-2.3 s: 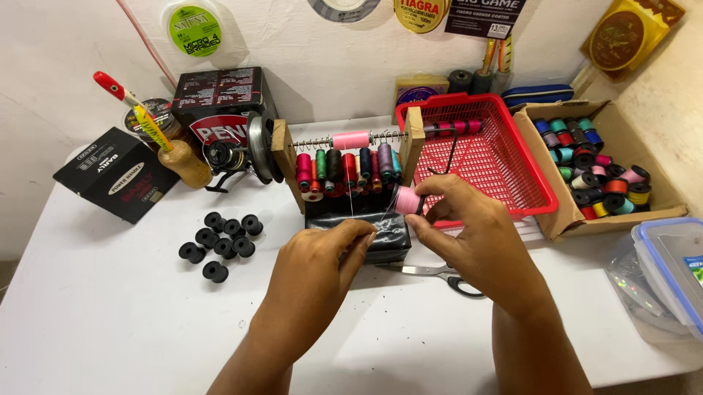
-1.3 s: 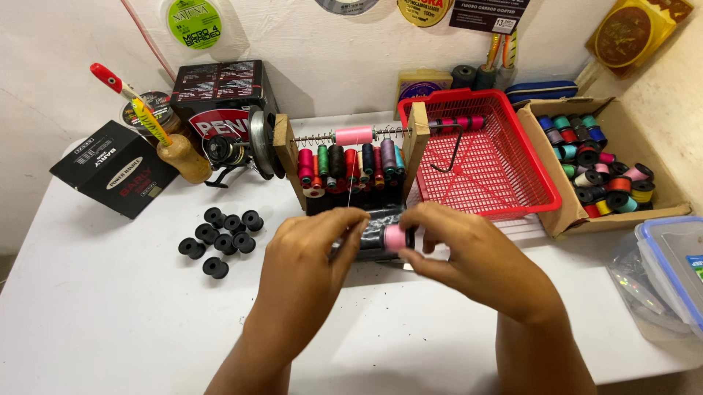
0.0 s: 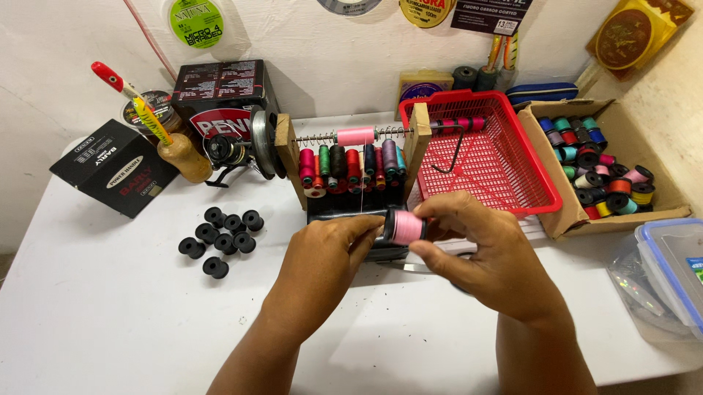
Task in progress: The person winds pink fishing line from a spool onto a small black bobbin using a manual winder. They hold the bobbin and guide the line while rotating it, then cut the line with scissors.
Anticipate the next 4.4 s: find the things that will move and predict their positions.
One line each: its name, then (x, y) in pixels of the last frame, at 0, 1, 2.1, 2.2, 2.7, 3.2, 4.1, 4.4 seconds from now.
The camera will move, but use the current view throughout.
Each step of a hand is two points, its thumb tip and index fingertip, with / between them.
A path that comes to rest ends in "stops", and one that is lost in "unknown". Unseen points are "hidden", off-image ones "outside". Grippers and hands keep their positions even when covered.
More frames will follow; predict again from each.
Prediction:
small black bobbin with pink line: (405, 226) (413, 199) (402, 217) (405, 209) (413, 197) (403, 232) (407, 206) (409, 205)
left hand: (376, 234)/(385, 224) (373, 242)/(372, 239) (357, 246)/(358, 244) (362, 248)/(361, 250) (369, 241)/(364, 244) (374, 236)/(378, 229) (370, 248)/(366, 250) (370, 245)/(366, 245)
right hand: (417, 251)/(417, 219) (416, 222)/(424, 197) (406, 239)/(408, 215) (408, 230)/(412, 205) (416, 218)/(428, 196) (418, 251)/(417, 225) (408, 228)/(415, 204) (410, 229)/(420, 204)

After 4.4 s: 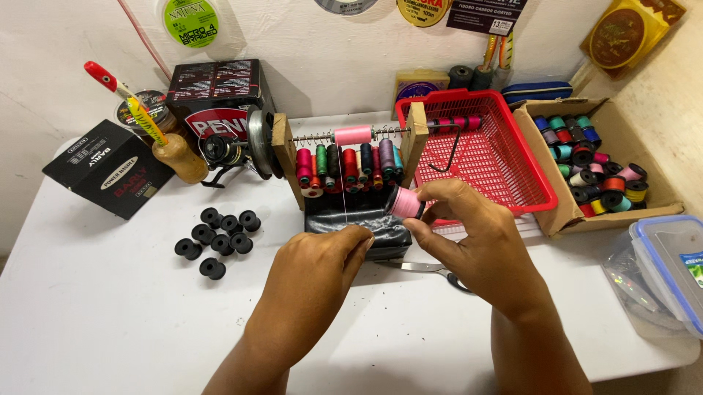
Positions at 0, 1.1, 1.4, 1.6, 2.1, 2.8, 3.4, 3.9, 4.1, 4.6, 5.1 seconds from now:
small black bobbin with pink line: (406, 204) (389, 261) (403, 211) (406, 206) (408, 212) (386, 270) (398, 211) (396, 212) (395, 222) (382, 230) (376, 223)
left hand: (368, 245)/(363, 245) (359, 243)/(361, 239) (365, 250)/(365, 253) (369, 250)/(368, 248) (371, 246)/(367, 247) (356, 240)/(356, 234) (365, 242)/(366, 244) (379, 243)/(379, 207) (387, 249)/(379, 189) (374, 257)/(376, 209) (368, 247)/(369, 202)
right hand: (408, 228)/(418, 204) (389, 277)/(399, 267) (405, 233)/(414, 214) (409, 231)/(415, 204) (415, 233)/(419, 208) (391, 286)/(400, 276) (403, 234)/(404, 207) (403, 232)/(407, 211) (407, 242)/(410, 217) (629, 184)/outside outside

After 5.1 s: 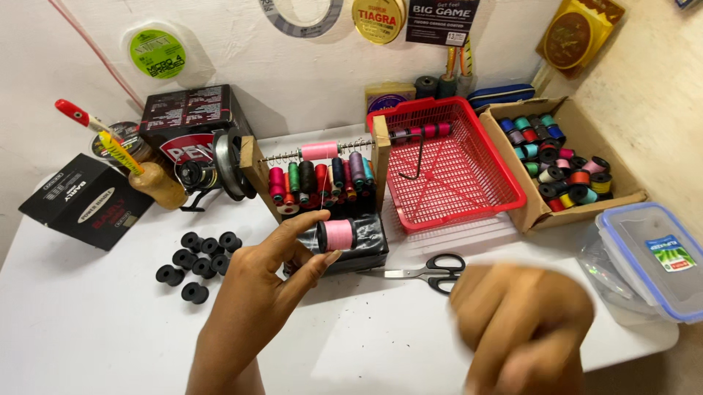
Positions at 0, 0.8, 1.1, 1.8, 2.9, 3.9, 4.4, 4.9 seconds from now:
small black bobbin with pink line: (337, 235) (351, 244) (355, 236) (363, 220) (368, 205) (371, 208) (372, 213) (373, 215)
left hand: (331, 259)/(330, 215) (345, 262)/(346, 222) (350, 266)/(344, 209) (362, 272)/(350, 207) (354, 253)/(354, 205) (354, 256)/(356, 205) (354, 260)/(358, 207) (355, 265)/(358, 210)
right hand: (508, 382)/outside (350, 262)/(338, 228) (356, 253)/(344, 218) (358, 230)/(355, 206) (374, 221)/(361, 193) (364, 234)/(361, 190) (371, 231)/(362, 191) (363, 234)/(360, 194)

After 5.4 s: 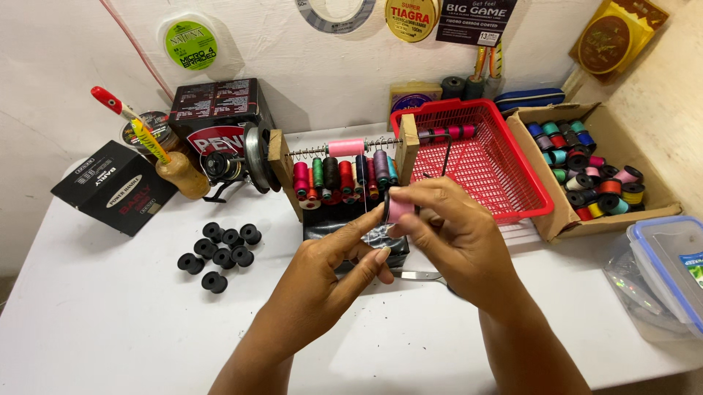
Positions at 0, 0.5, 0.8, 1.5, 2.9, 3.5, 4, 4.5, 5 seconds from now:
small black bobbin with pink line: (401, 207) (401, 212) (399, 209) (398, 202) (386, 248) (399, 203) (402, 214) (409, 205) (385, 278)
left hand: (385, 259)/(390, 202) (383, 258)/(388, 203) (385, 259)/(390, 201) (381, 242)/(373, 236) (355, 229)/(352, 229) (376, 248)/(370, 246) (378, 244)/(372, 243) (374, 240)/(368, 242) (357, 226)/(352, 228)
right hand: (403, 221)/(392, 195) (402, 228)/(390, 190) (405, 218)/(389, 199) (405, 220)/(407, 191) (391, 261)/(389, 245) (403, 223)/(409, 197) (415, 224)/(408, 205) (423, 221)/(421, 195) (399, 297)/(390, 272)

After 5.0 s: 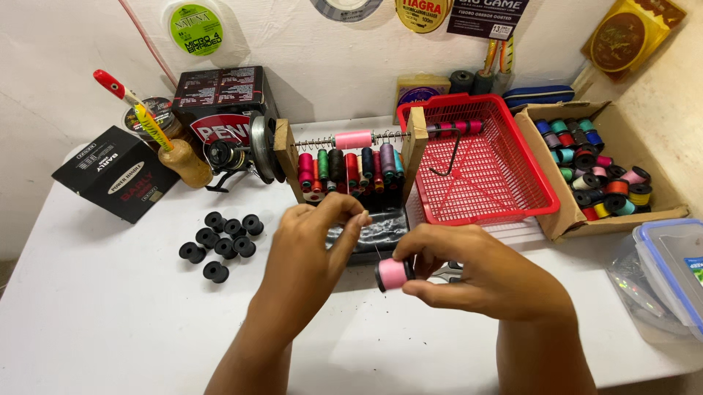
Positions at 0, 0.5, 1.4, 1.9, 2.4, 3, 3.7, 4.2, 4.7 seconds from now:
small black bobbin with pink line: (392, 273) (409, 199) (395, 214) (390, 236) (392, 249) (398, 284) (421, 290) (405, 265) (389, 262)
left hand: (365, 220)/(359, 222) (371, 243)/(367, 245) (389, 233)/(386, 207) (392, 249)/(387, 242) (400, 261)/(383, 260) (407, 294)/(382, 291) (396, 288)/(390, 286) (373, 273)/(382, 278) (357, 257)/(362, 272)
right hand: (406, 293)/(398, 267) (410, 223)/(420, 196) (414, 222)/(404, 208) (394, 274)/(389, 206) (396, 276)/(380, 236) (402, 290)/(394, 274) (434, 281)/(405, 275) (418, 272)/(407, 250) (397, 276)/(401, 254)

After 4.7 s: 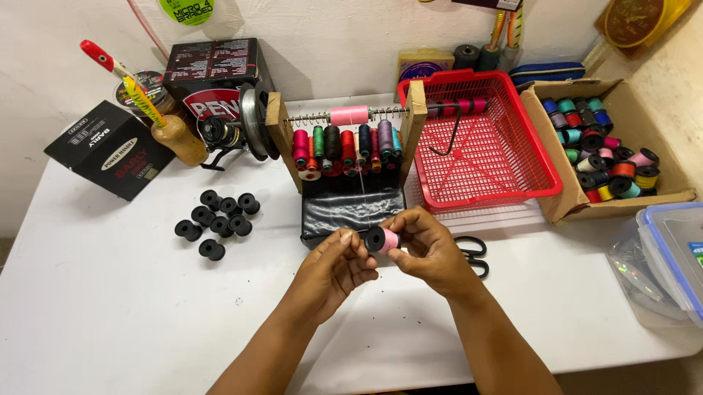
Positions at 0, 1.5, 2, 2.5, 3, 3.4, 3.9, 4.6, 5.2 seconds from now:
small black bobbin with pink line: (381, 240) (380, 229) (374, 236) (373, 244) (374, 235) (377, 234) (369, 239) (370, 246) (375, 254)
left hand: (349, 235)/(354, 250) (351, 244)/(368, 232) (349, 239)/(358, 245) (349, 233)/(358, 242) (367, 240)/(376, 250) (350, 234)/(358, 225) (365, 252)/(360, 223) (369, 252)/(364, 232) (373, 256)/(369, 243)
right hand: (388, 254)/(393, 232) (385, 241)/(386, 215) (382, 250)/(381, 222) (382, 255)/(378, 227) (385, 252)/(384, 222) (387, 250)/(386, 219) (387, 252)/(386, 214) (352, 175)/(383, 201) (350, 143)/(384, 176)

